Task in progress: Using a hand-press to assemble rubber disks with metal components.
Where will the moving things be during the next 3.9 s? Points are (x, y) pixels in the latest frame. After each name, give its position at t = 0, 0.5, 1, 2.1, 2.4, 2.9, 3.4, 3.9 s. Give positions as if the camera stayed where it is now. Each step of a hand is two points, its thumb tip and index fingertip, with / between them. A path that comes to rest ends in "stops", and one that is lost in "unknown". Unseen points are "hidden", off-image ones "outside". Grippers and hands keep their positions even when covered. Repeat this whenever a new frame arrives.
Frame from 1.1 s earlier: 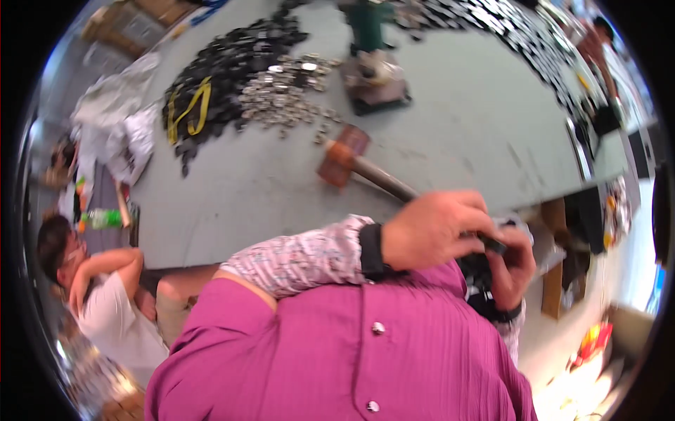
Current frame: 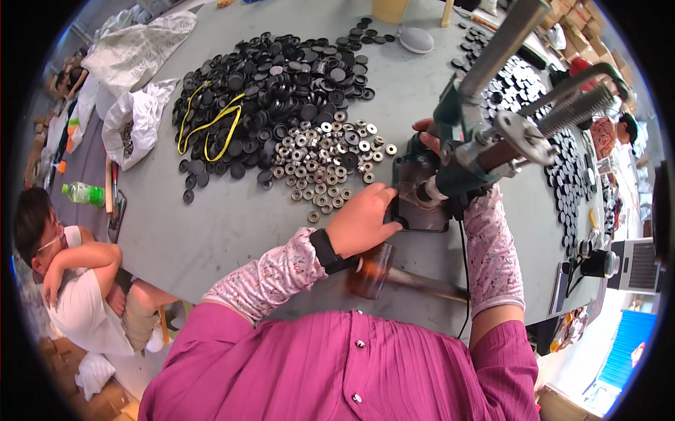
green hand press: (461, 163) (485, 172) stops
mallet with amber head: (372, 270) (372, 270) (372, 270) (372, 270) (372, 270) (372, 270) (382, 265) (447, 272)
bunch of black rubber disks: (366, 35) (366, 35) (377, 31) (382, 139) (382, 139) (374, 217) (333, 229) (346, 244)
left hand: (394, 225)/(392, 194) (399, 111)/(397, 101) (394, 40)/(360, 17) (411, 57)/(410, 48) (423, 99)/(427, 80) (366, 215)/(396, 194) (322, 263)/(335, 247) (320, 237)/(324, 230)
right hand: (436, 136)/(427, 124) (467, 148)/(463, 138) (488, 96)/(485, 86) (506, 88)/(504, 80) (509, 107)/(507, 99) (500, 165)/(498, 156) (421, 299)/(430, 273) (500, 287)/(506, 273)

